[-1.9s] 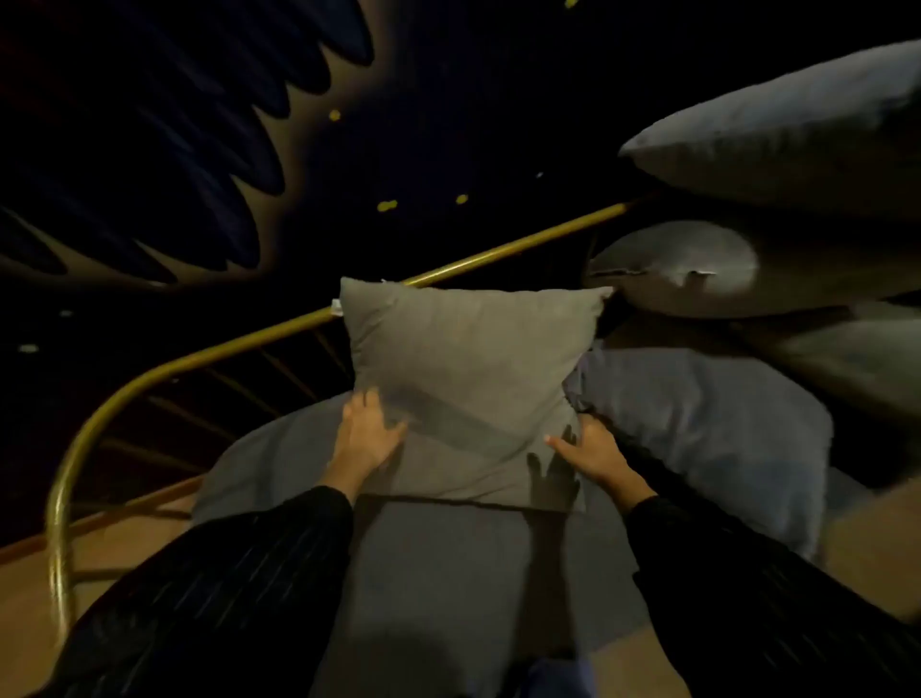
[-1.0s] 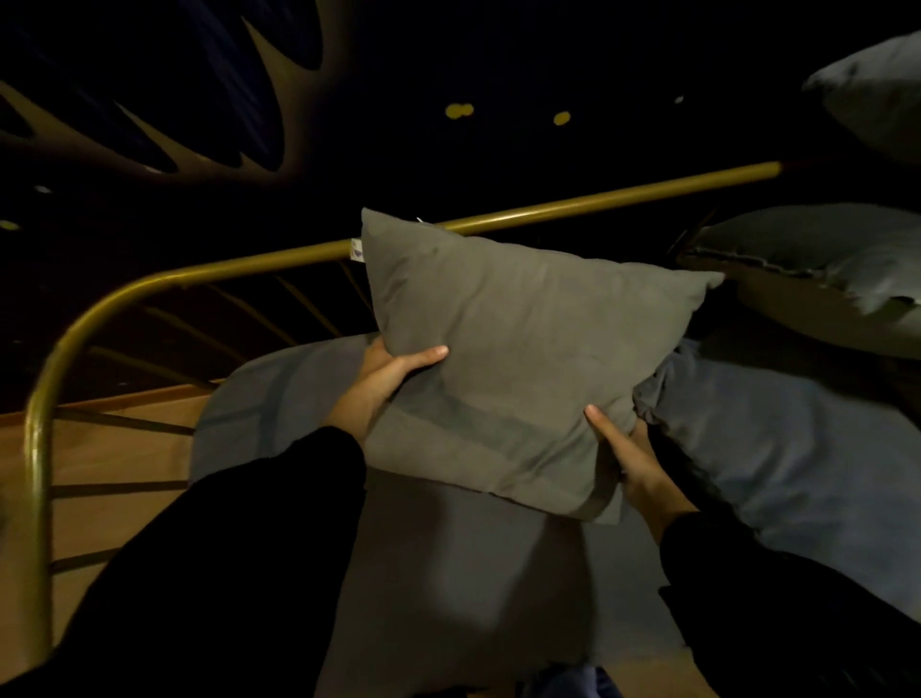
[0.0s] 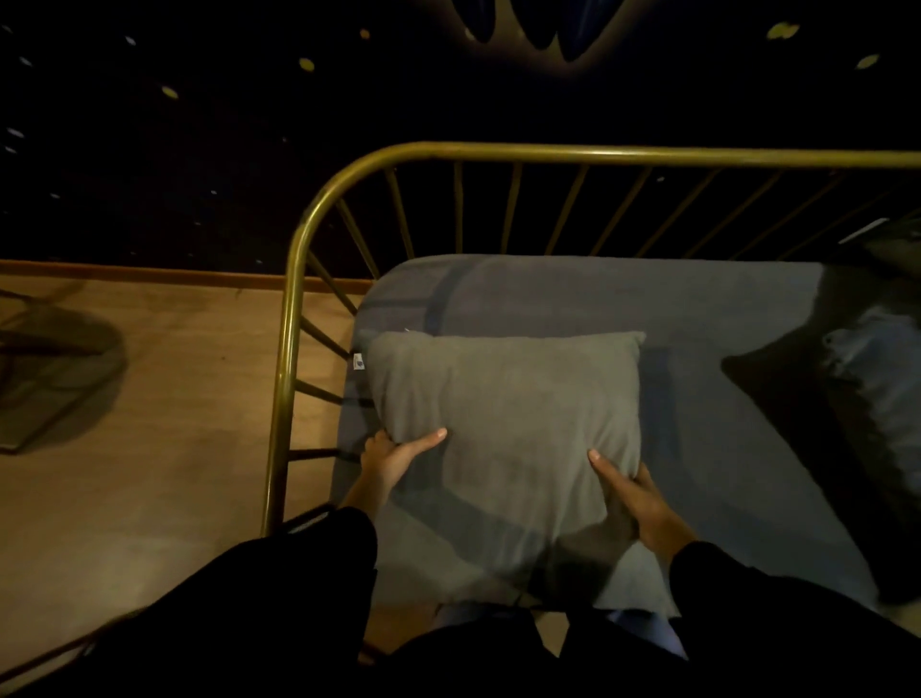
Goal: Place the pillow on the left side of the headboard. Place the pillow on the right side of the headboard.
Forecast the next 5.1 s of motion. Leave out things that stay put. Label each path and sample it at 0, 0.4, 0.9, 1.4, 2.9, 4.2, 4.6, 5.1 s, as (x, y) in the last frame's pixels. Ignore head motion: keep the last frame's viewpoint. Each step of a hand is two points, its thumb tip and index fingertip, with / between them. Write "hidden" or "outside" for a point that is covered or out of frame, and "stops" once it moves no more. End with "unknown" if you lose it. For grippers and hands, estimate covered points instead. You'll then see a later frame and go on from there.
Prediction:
light gray pillow: (511, 463) (503, 446) (498, 446) (508, 382) stops
blue-gray pillow: outside outside outside outside outside (696, 167) (519, 132) (523, 222)
left hand: (443, 426)/(388, 431) (438, 405)/(376, 410) (458, 448)/(417, 395) (762, 406)/(758, 372) outside (782, 136)/(733, 110) (446, 196)/(402, 124) (456, 151)/(408, 172)
right hand: (593, 452)/(603, 447) (579, 434)/(590, 430) (569, 453)/(581, 406) (867, 429)/(860, 429) outside outside (725, 211)/(797, 124) (646, 234)/(690, 214)

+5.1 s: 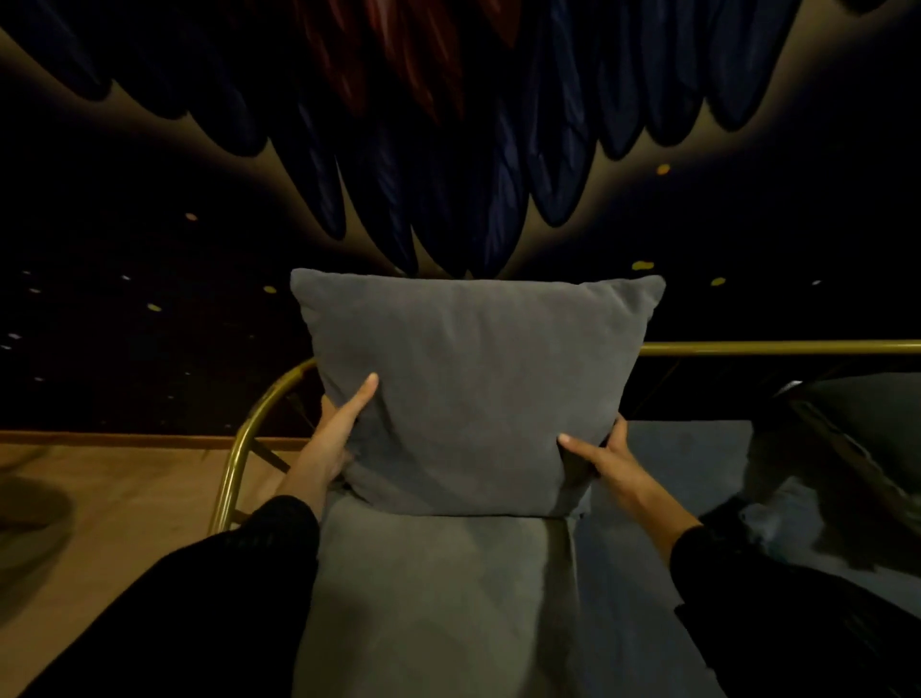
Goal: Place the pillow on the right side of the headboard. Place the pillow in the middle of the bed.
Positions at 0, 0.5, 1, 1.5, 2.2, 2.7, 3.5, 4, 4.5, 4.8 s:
blue-gray pillow: (472, 391) (479, 399) (779, 424) stops
light gray pillow: (866, 432) (866, 432) (866, 432) outside (920, 518) (877, 527) outside outside outside outside
left hand: (376, 371)/(344, 377) (505, 478)/(442, 468) outside/(887, 487) outside outside outside outside outside outside outside
right hand: (552, 432)/(600, 403) (595, 491)/(612, 452) outside outside outside outside outside outside outside outside

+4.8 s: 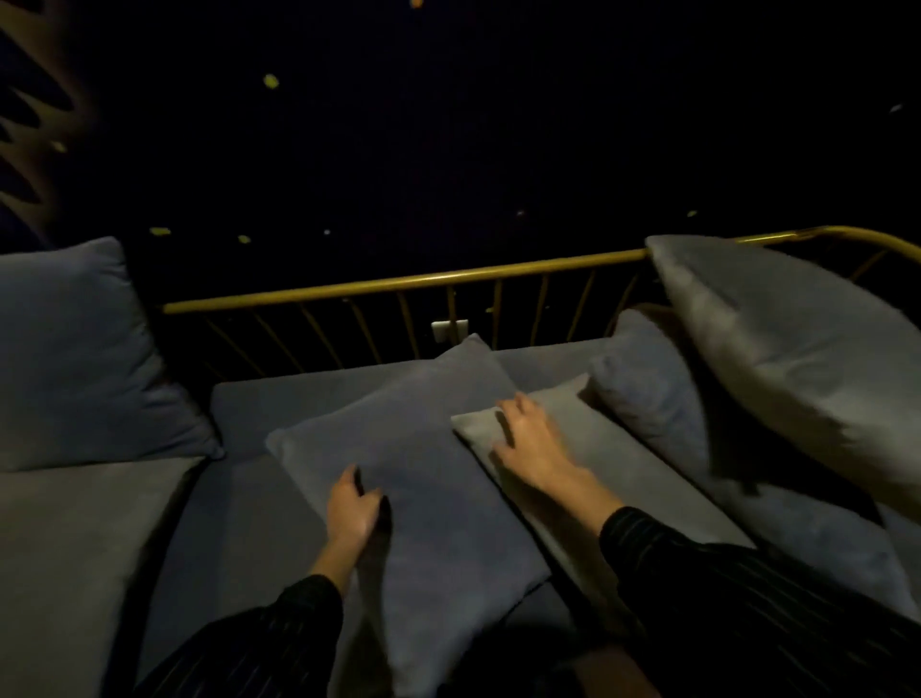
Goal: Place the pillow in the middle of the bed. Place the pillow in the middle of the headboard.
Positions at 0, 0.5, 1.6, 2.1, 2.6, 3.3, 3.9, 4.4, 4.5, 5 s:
light gray pillow: (813, 360) (813, 360) (813, 360) (813, 360) (813, 360) (813, 360) (813, 360) (843, 370) (847, 376) (786, 411)
blue-gray pillow: (417, 496) (376, 459) (290, 454) (296, 449) (352, 461) (342, 485) (338, 451) stops
left hand: (382, 494)/(367, 471) (395, 493)/(327, 488) (241, 463)/(222, 467) (261, 454)/(255, 454) (340, 457)/(311, 434) (328, 483)/(295, 475) (425, 435)/(417, 423) (808, 282)/(724, 265) (826, 292)/(716, 264) (693, 382)/(625, 327)
right hand: (494, 439)/(502, 400) (443, 428)/(479, 399) (374, 418)/(415, 419) (394, 423)/(453, 408) (463, 449)/(498, 439) (465, 471)/(495, 463) (518, 419)/(531, 405) (893, 294)/outside (901, 319)/outside outside/(894, 350)

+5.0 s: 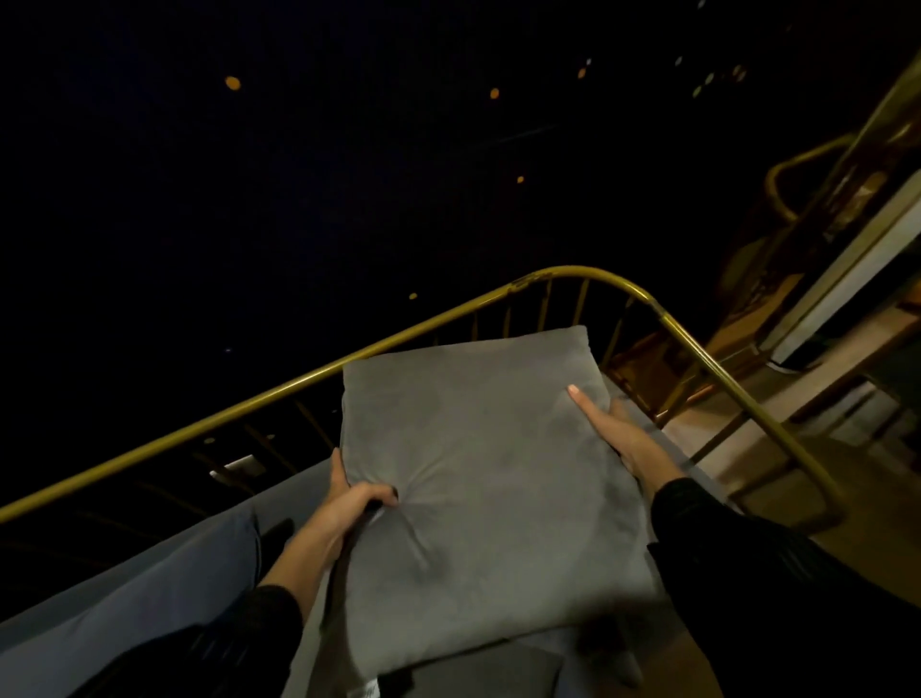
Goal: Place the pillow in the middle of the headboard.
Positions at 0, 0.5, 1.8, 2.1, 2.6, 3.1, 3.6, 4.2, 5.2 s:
light gray pillow: (489, 496) (339, 446) outside outside outside outside outside outside outside
blue-gray pillow: (144, 619) (144, 619) (144, 619) (144, 619) (144, 619) outside outside outside outside
left hand: (399, 500)/(343, 450) (210, 454)/(231, 444) outside outside outside outside outside outside outside
right hand: (565, 385)/(579, 390) (450, 323)/(492, 287) (59, 487)/(141, 430) (45, 459)/(141, 435) (96, 487)/(178, 457) (156, 641)/(242, 576) (199, 668)/(220, 621) outside/(234, 691) (185, 543)/(230, 468)

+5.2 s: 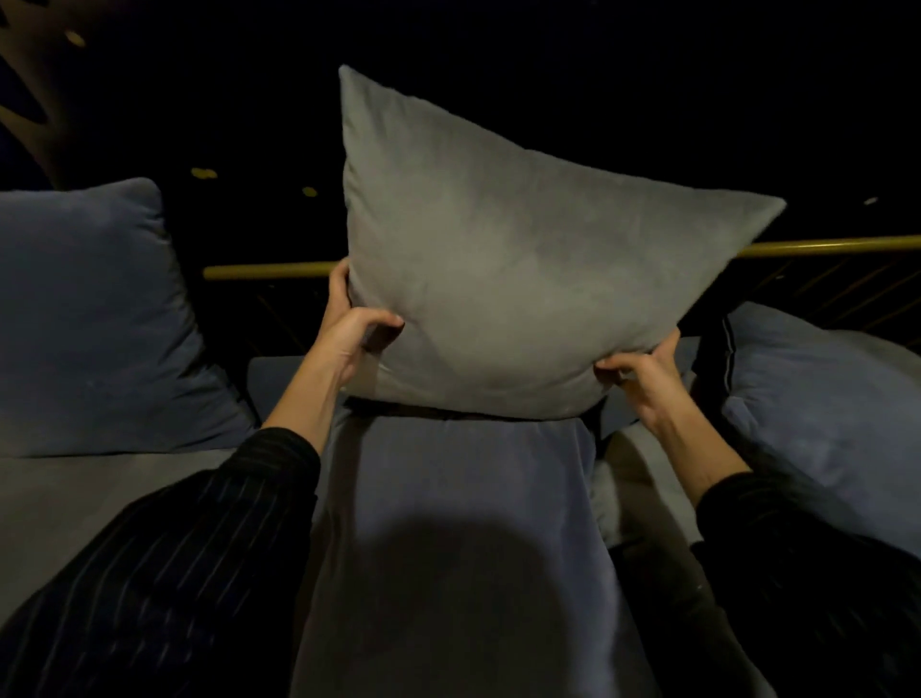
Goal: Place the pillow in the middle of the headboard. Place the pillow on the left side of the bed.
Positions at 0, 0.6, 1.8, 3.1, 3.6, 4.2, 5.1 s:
light gray pillow: (511, 281) (485, 296) (505, 243) stops
blue-gray pillow: (827, 417) (827, 417) (875, 448) outside (583, 530) (568, 493) (336, 456)
light gray pillow: (662, 547) (662, 547) (662, 547) (662, 547) (662, 547) (662, 547) (746, 547)
left hand: (403, 326)/(368, 264) (400, 365)/(347, 360) (838, 445)/(740, 411) outside (527, 647)/outside (739, 556)/(688, 498) (786, 505)/(692, 519)
right hand: (598, 369)/(646, 313) (582, 356)/(598, 323) (917, 356)/(876, 375) outside (622, 357)/(625, 370) (707, 461)/(679, 405) (828, 481)/(789, 480)

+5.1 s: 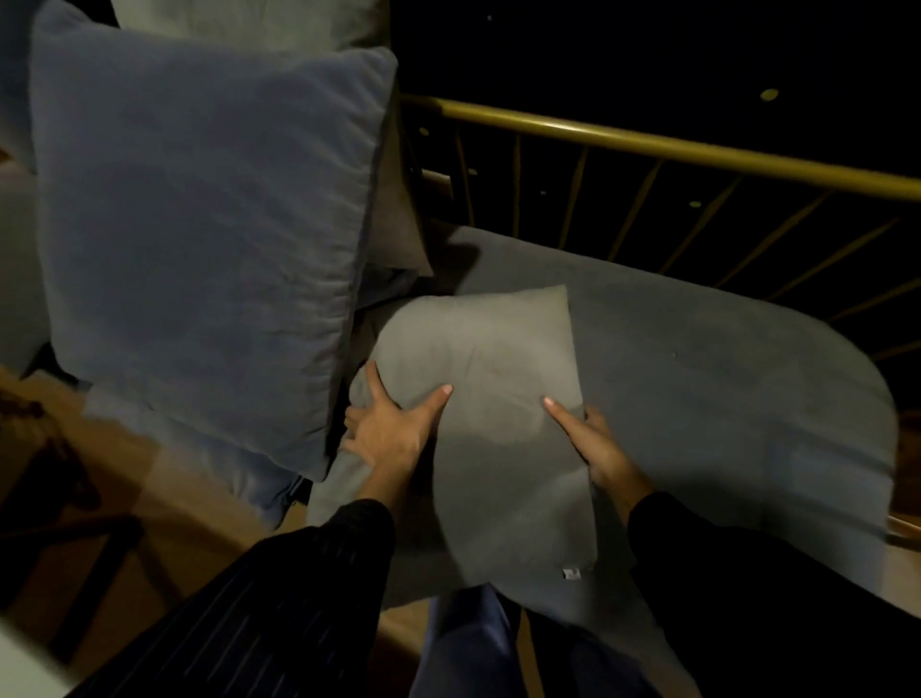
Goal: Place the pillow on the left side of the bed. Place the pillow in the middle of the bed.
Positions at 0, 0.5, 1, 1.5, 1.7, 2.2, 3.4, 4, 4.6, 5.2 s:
blue-gray pillow: (202, 245) (202, 245) (202, 245) (202, 245) (202, 245) (202, 245) (316, 231) outside (865, 190) (820, 199)
light gray pillow: (475, 439) (564, 444) (549, 438) (626, 481) (620, 480) (617, 460) stops
left hand: (448, 383)/(367, 361) (522, 384)/(461, 331) (492, 373)/(469, 374) (576, 419)/(519, 402) (559, 421)/(507, 402) (289, 249)/(301, 230) (163, 95)/(116, 63) (728, 7)/outside (707, 110)/(589, 139) (690, 138)/(588, 172)
right hand: (544, 399)/(556, 405) (659, 467)/(664, 480) (672, 432)/(670, 444) (758, 502)/(770, 500) (743, 497)/(778, 503) (508, 317)/(535, 294) (470, 219)/(568, 179) outside outside outside

